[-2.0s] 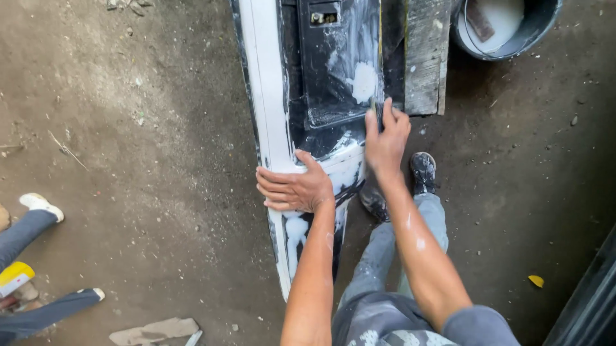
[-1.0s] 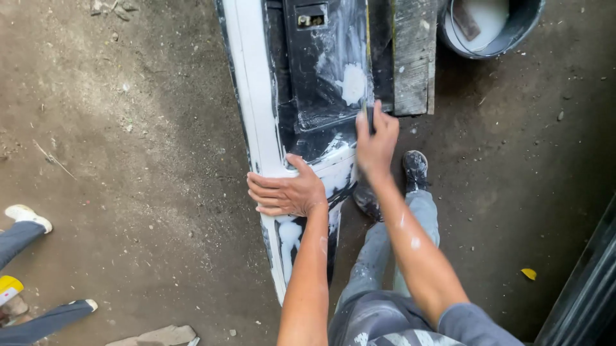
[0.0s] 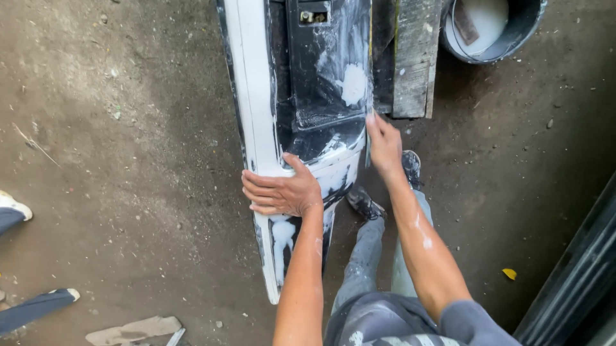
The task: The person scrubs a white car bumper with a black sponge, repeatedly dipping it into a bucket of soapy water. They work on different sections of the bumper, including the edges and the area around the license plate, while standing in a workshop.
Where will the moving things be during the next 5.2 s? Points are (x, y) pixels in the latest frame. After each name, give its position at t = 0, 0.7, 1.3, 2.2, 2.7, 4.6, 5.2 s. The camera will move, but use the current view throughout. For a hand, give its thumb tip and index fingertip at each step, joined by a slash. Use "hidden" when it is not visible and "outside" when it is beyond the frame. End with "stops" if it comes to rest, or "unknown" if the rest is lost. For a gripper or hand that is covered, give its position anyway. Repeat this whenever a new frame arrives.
black sanding sponge with sandpaper: (371, 128) (375, 120) (376, 155) (411, 106) (419, 147) outside outside
black and white car bumper: (303, 86) (315, 73) (337, 50) (323, 19) outside stops
black plastic bucket: (493, 25) (493, 25) (493, 25) (493, 25) (493, 25) outside outside
left hand: (286, 154)/(242, 172) (286, 157)/(245, 174) (275, 170)/(249, 174) (284, 186)/(263, 200) (424, 138)/(413, 129) outside outside
right hand: (368, 119)/(369, 110) (366, 121)/(372, 113) (374, 155)/(379, 139) (391, 82)/(389, 97) (414, 132)/(406, 128) (369, 12)/(363, 11) outside

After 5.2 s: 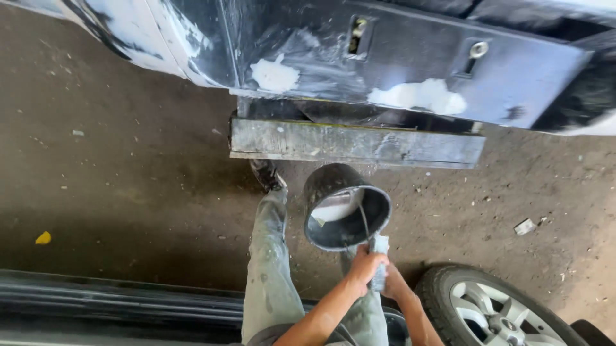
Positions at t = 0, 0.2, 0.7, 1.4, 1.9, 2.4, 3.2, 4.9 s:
black sanding sponge with sandpaper: (378, 259) (416, 275) (407, 250) (366, 198) (351, 172) outside (90, 2) (73, 9)
black and white car bumper: (385, 53) (385, 53) (385, 53) (385, 53) (385, 53) (376, 47) (379, 50) (366, 30)
black plastic bucket: (346, 210) (382, 228) (503, 233) (437, 185) (444, 181) stops
left hand: (387, 256)/(384, 245) (427, 277)/(427, 253) (428, 275)/(409, 229) (368, 216)/(359, 177) (361, 179)/(336, 152) outside outside outside
right hand: (373, 271)/(372, 258) (390, 295)/(391, 279) (546, 291)/(531, 324) (469, 244)/(465, 265) (544, 187)/(548, 161) outside outside outside/(615, 53)

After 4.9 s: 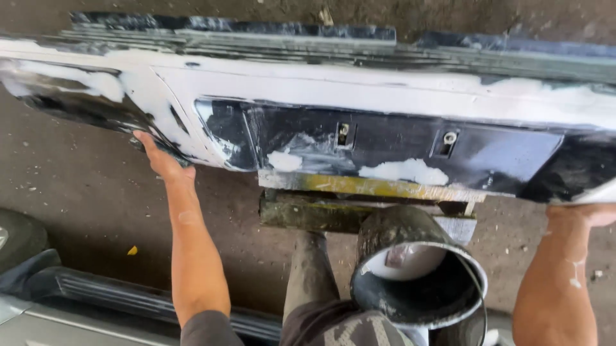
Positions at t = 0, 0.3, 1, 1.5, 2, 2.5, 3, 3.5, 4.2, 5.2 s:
black sanding sponge with sandpaper: (162, 151) (153, 154) (309, 200) (415, 231) (225, 146) (198, 100) (161, 94) (124, 87) (171, 142) (203, 162)
black and white car bumper: (375, 115) (380, 121) (395, 121) (395, 121) (395, 121) (369, 96) (362, 101) (366, 105) (363, 96) (355, 78)
black plastic bucket: (417, 272) (417, 272) (403, 293) (403, 245) stops
left hand: (135, 133)/(153, 130) (144, 139)/(155, 146) (412, 241)/(415, 228) (413, 246)/(404, 214) (247, 140)/(213, 140) (229, 104)/(190, 87) (130, 59)/(110, 50) (142, 72)/(107, 69) (194, 133)/(168, 139) (192, 157)/(205, 162)
right hand: outside (553, 272)/(549, 267) (446, 322)/(448, 338) (486, 263)/(487, 260) (393, 68)/(406, 48) (365, 31)/(379, 58) (366, 34)/(379, 58) (382, 35)/(389, 53) (386, 28)/(393, 45) (382, 26)/(391, 34)

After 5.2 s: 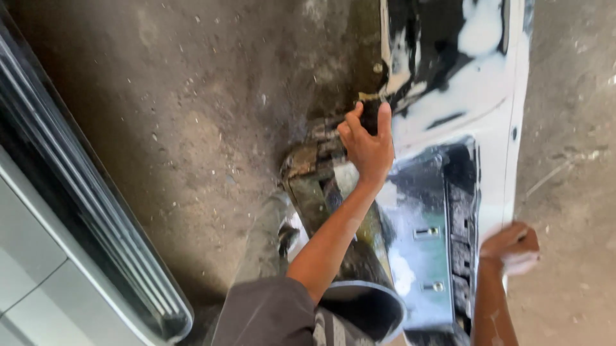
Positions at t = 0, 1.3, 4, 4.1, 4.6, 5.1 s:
black sanding sponge with sandpaper: (372, 113) (535, 67) (483, 54) (483, 54) outside outside
black and white car bumper: (452, 192) (438, 187) (431, 184) (431, 184) (431, 184) (418, 152)
left hand: (386, 110)/(361, 106) (487, 93)/(502, 52) outside outside outside outside
right hand: (520, 223)/(510, 225) (512, 216)/(497, 221) unknown

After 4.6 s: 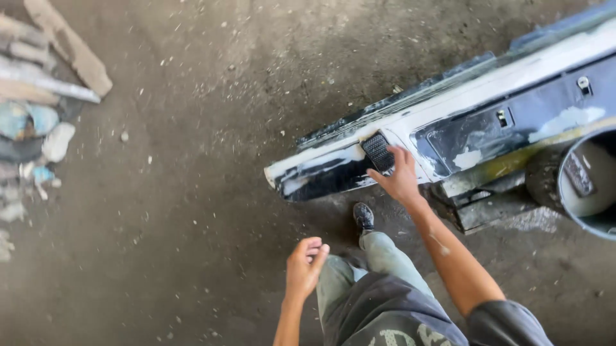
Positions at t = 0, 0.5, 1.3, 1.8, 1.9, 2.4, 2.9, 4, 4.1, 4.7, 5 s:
black sanding sponge with sandpaper: (378, 152) (399, 118) (415, 141) (464, 164) (440, 169) (450, 137) (423, 140) (451, 143) (443, 144) (433, 131) (424, 135)
black and white car bumper: (481, 115) (447, 134) (422, 136) (419, 128) (421, 126) (415, 128) (411, 135) (416, 130) (414, 131) (413, 135) (411, 137)
left hand: (328, 249)/(321, 242) (323, 149)/(321, 142) (420, 104)/(408, 83) (421, 105)/(406, 89) stops
right hand: (372, 175)/(390, 151) (377, 134)/(398, 129) (397, 150)/(417, 158) (437, 166)/(442, 178) (421, 169)/(426, 181) (414, 145)/(434, 152) (413, 158)/(412, 153) (434, 159)/(443, 162) (427, 157)/(434, 160) (402, 141)/(425, 144) (397, 144)/(413, 152)

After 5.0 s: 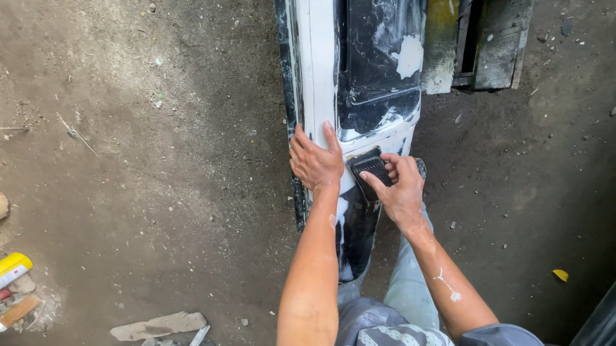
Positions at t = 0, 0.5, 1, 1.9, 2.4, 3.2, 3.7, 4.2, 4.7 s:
black sanding sponge with sandpaper: (371, 173) (387, 184) (412, 162) (365, 177) (414, 183) (418, 136) (400, 168) (428, 101) (408, 165)
black and white car bumper: (354, 91) (352, 95) (350, 98) (355, 98) (352, 103) (354, 98) (360, 74) (359, 49) (358, 34)
right hand: (363, 176)/(382, 158) (408, 174)/(406, 168) (406, 160)/(412, 161) (349, 199)/(378, 171) (418, 192)/(410, 157) (401, 158)/(419, 145) (392, 170)/(409, 155) (407, 125)/(426, 111) (403, 166)/(413, 153)

